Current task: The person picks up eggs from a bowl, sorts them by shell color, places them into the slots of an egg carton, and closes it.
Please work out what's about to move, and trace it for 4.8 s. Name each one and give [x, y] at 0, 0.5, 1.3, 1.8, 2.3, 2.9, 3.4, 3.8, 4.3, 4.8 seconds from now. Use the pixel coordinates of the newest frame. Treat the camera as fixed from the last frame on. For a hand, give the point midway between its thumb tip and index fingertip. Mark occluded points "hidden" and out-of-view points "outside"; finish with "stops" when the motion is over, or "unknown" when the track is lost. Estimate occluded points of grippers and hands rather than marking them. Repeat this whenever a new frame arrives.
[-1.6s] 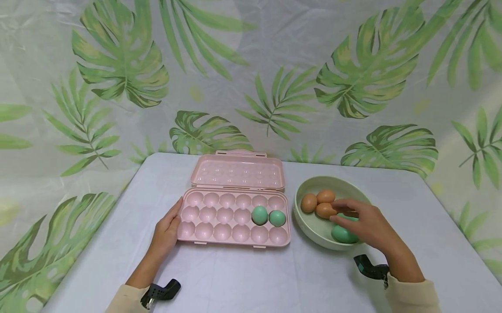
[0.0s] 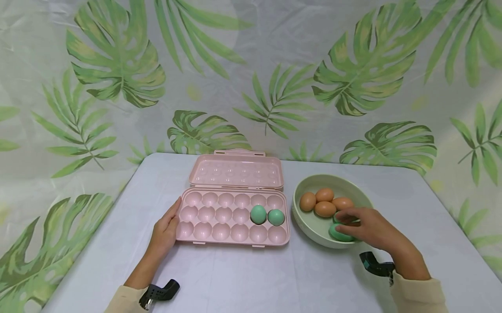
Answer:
green egg: [341, 232] [335, 232] [330, 232] [329, 232] [329, 232] [329, 231] [328, 229] [327, 227] [325, 222] [325, 217]
right hand: [337, 220] [331, 223] [326, 227] [324, 229] [324, 230] [326, 228] [326, 225] [324, 222] [323, 216] [324, 212]

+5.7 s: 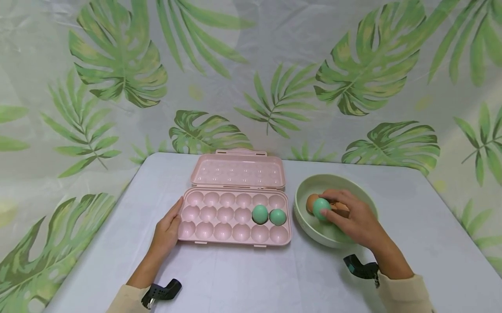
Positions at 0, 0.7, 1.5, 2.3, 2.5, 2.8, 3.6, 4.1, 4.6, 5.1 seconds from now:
green egg: [322, 209] [304, 201] [283, 196] [262, 199] [258, 198] [254, 196] [244, 197] [245, 199] [245, 201] [243, 207]
right hand: [323, 204] [306, 197] [285, 191] [265, 193] [261, 192] [256, 190] [247, 191] [247, 193] [247, 197] [245, 202]

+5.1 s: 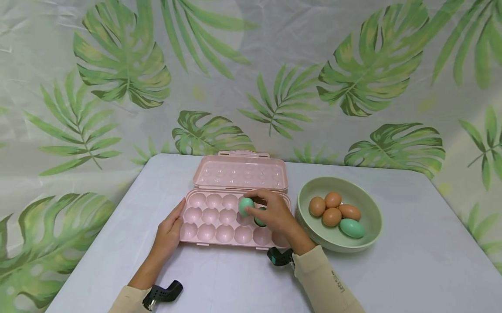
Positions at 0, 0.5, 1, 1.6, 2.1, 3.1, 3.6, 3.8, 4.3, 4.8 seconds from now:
right hand: [248, 202] [248, 204] [249, 204] [248, 209] [247, 211] [249, 208] [252, 204] [254, 203] [259, 198] [275, 195]

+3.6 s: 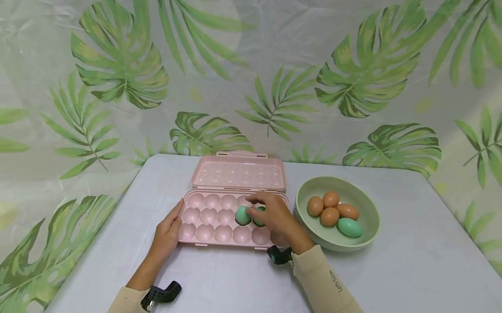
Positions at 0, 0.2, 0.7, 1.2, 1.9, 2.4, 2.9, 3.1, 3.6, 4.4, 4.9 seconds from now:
right hand: [250, 204] [252, 202] [257, 197] [272, 194] [300, 197] [316, 198] [327, 201] [331, 202] [340, 204] [345, 212] [343, 216]

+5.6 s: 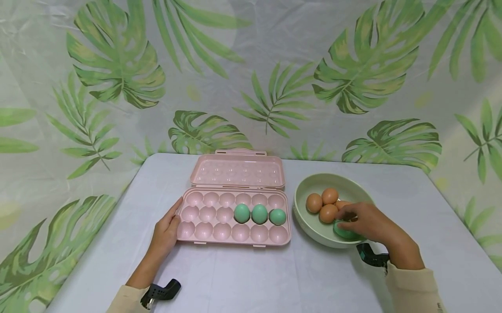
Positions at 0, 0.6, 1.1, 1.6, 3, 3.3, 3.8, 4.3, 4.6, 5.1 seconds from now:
green egg: [345, 229] [341, 231] [340, 231] [340, 231] [331, 222] [329, 219] [327, 214] [324, 209] [318, 205] [301, 193]
right hand: [337, 223] [334, 228] [333, 231] [332, 230] [326, 216] [326, 213] [325, 207] [323, 202] [318, 198] [303, 186]

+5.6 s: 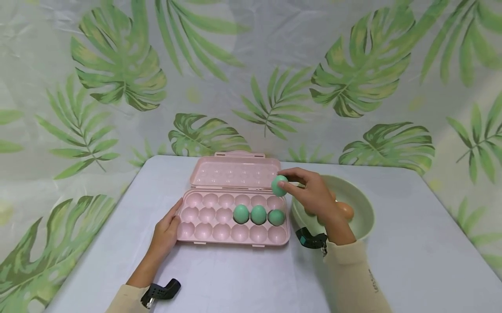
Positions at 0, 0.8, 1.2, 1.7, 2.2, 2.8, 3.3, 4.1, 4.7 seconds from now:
green egg: [280, 185] [256, 184] [249, 186] [240, 189] [235, 193] [231, 198] [228, 202] [226, 206] [224, 210]
right hand: [281, 179] [258, 176] [250, 179] [242, 183] [238, 187] [234, 192] [229, 196] [227, 200] [225, 205]

